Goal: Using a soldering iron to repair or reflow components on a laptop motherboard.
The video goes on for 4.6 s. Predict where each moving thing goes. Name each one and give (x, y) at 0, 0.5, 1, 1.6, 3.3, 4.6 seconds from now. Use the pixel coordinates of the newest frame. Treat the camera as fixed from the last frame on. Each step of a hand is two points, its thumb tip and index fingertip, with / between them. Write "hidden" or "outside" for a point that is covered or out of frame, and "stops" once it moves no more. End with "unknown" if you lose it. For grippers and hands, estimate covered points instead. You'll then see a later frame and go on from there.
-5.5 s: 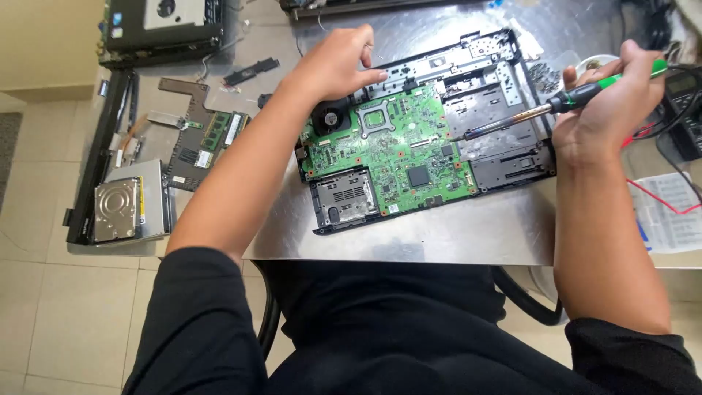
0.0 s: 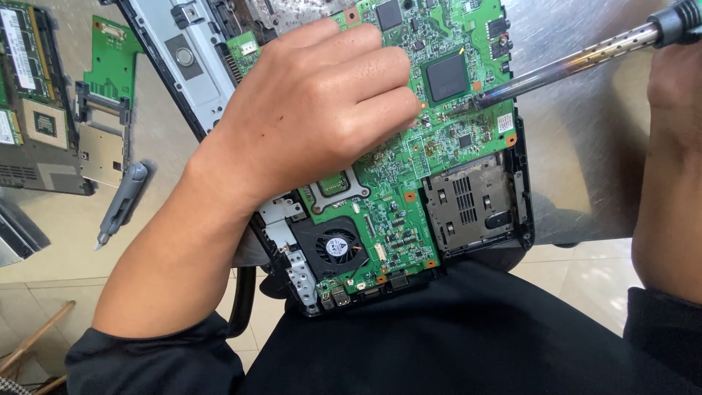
left hand: (389, 55)/(365, 114) (392, 47)/(369, 107) (398, 45)/(368, 102) (406, 50)/(371, 101) (419, 70)/(372, 94) (417, 75)/(371, 95)
right hand: (683, 29)/(683, 26) outside outside outside outside unknown

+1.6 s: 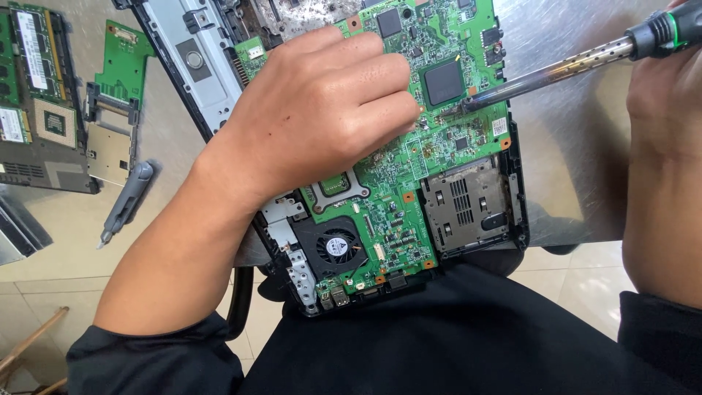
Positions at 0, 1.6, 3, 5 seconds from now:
left hand: (403, 69)/(369, 117) (415, 88)/(371, 109) (414, 92)/(370, 111) (423, 93)/(386, 112)
right hand: outside/(696, 7) outside/(694, 26) unknown

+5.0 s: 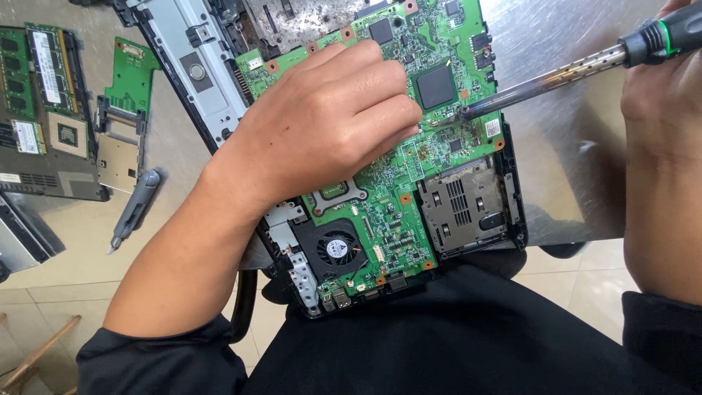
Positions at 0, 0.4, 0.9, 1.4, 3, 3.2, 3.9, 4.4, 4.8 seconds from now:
left hand: (417, 98)/(381, 117) (410, 88)/(388, 117) (410, 85)/(395, 115) (413, 91)/(397, 117) (405, 85)/(391, 118) (403, 84)/(389, 121) (408, 90)/(398, 119) (406, 87)/(392, 120) (404, 88)/(391, 123)
right hand: outside outside/(699, 3) outside/(696, 4) outside/(690, 11) unknown

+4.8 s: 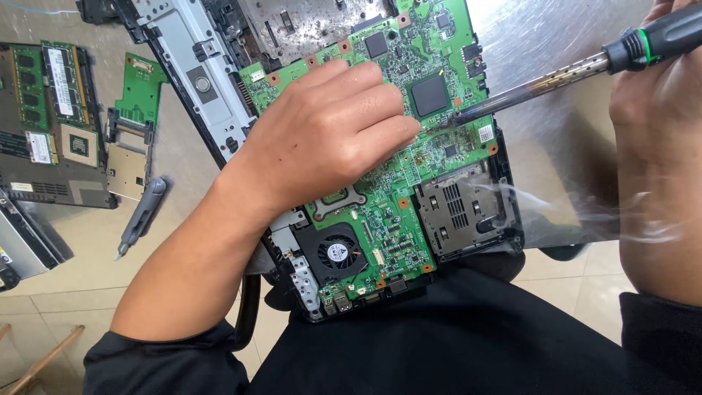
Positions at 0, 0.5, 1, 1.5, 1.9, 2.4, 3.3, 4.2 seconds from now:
left hand: (397, 96)/(386, 130) (401, 100)/(378, 134) (403, 104)/(367, 141) (402, 108)/(365, 145) (400, 107)/(362, 147) (403, 108)/(366, 143) stops

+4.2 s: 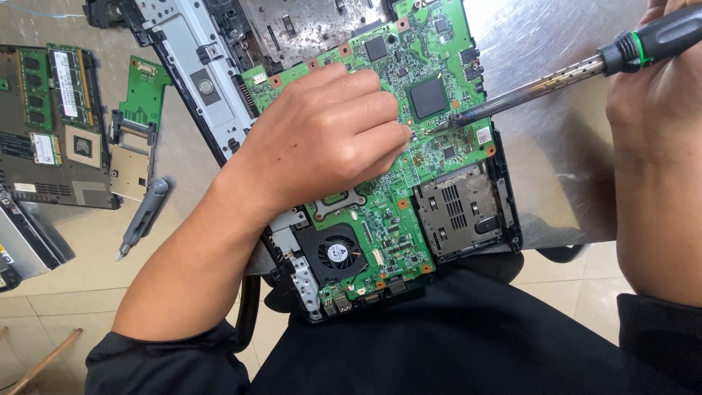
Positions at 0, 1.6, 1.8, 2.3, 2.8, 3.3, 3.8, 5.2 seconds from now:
left hand: (403, 109)/(367, 141) (413, 124)/(406, 126) (412, 123)/(399, 128) (399, 104)/(388, 134) (399, 102)/(394, 131) (401, 104)/(394, 133) stops
right hand: (681, 4)/(684, 31) outside outside/(691, 5) (686, 1)/(688, 20) (673, 0)/(690, 43) (677, 1)/(685, 35) (681, 2)/(686, 30) outside/(683, 6)

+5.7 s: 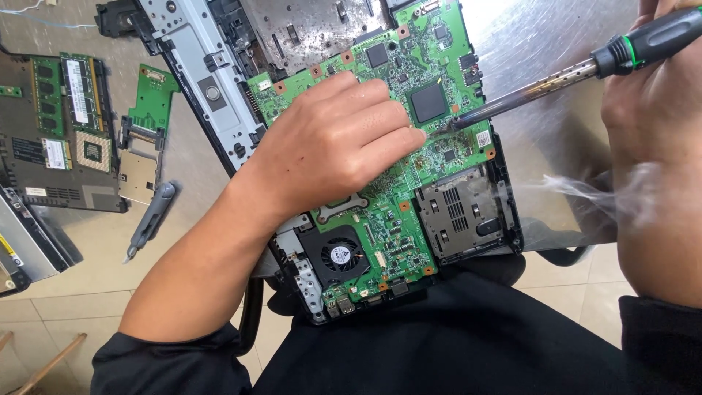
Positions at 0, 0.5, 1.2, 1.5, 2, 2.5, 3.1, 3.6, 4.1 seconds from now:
left hand: (409, 113)/(401, 139) (409, 115)/(398, 141) (403, 110)/(394, 142) (401, 108)/(383, 143) (398, 108)/(383, 144) (401, 110)/(380, 141) (404, 112)/(381, 144) (406, 114)/(383, 142) (406, 113)/(396, 136)
right hand: (672, 6)/(681, 40) outside/(671, 8) (663, 9)/(681, 53) (652, 1)/(672, 38) (665, 0)/(686, 48) (654, 3)/(682, 47) outside/(679, 34) outside outside/(680, 9)

